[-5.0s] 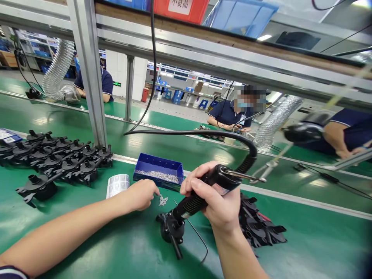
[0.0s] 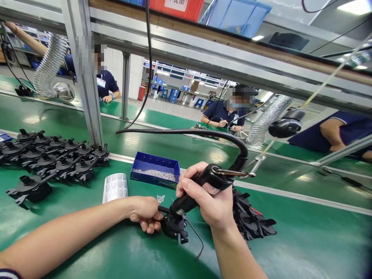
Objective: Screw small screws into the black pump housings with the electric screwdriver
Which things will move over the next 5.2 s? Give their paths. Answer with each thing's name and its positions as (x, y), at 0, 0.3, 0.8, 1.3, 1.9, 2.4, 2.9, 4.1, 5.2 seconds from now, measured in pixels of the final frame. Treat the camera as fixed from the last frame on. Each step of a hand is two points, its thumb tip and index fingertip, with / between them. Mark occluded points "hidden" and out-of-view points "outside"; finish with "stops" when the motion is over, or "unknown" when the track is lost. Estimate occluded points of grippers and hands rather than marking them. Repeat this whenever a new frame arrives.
black pump housing with wire: (174, 226) (173, 227) (179, 225) (187, 223) (187, 222) (185, 221) (193, 225) (209, 226) (188, 216)
left hand: (160, 223)/(158, 220) (163, 223)/(158, 221) (169, 232)/(159, 225) (179, 229)/(164, 214) (181, 230)/(166, 219) (181, 228)/(166, 221) (181, 225)/(169, 219) (182, 223)/(170, 216) (177, 235)/(179, 211)
right hand: (180, 178)/(184, 179) (179, 180)/(184, 181) (180, 176)/(184, 179) (182, 173)/(187, 177) (181, 177)/(186, 178) (181, 175)/(186, 177) (178, 175)/(182, 178) (180, 174)/(184, 176) (173, 186)/(180, 184)

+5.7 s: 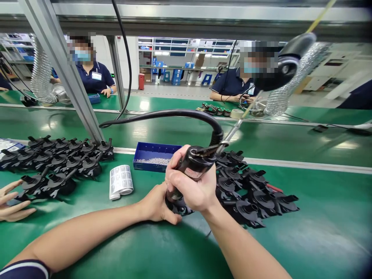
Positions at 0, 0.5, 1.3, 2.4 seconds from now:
black electric screwdriver: (188, 172) (214, 160) (202, 162) (199, 173)
black pump housing with wire: (177, 204) (171, 196) (172, 197) (173, 199)
left hand: (181, 221)/(182, 199) (174, 217)/(175, 176) (173, 217)/(178, 183) (175, 220)/(179, 187)
right hand: (165, 173)/(172, 171) (195, 155)/(203, 152) (183, 166)/(189, 166) (180, 188)/(186, 179)

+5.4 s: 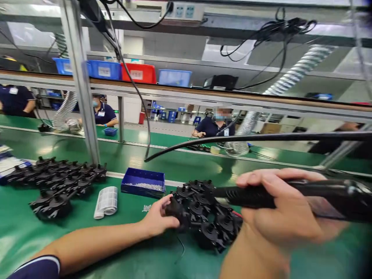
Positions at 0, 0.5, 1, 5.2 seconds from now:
black electric screwdriver: (288, 198) (310, 196) (314, 197) hidden
black pump housing with wire: (177, 214) (161, 218) (170, 218) hidden
left hand: (176, 224)/(176, 199) (156, 198)/(175, 210) (168, 225)/(178, 196) unknown
right hand: (265, 172)/(279, 187) (269, 167)/(284, 180) (271, 167)/(286, 179) unknown

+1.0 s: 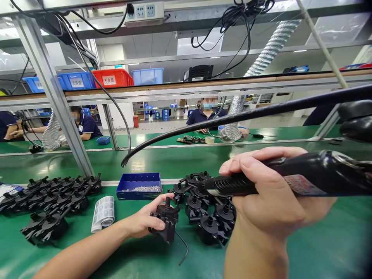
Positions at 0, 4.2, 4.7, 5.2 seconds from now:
black pump housing with wire: (166, 221) hidden hidden (151, 247)

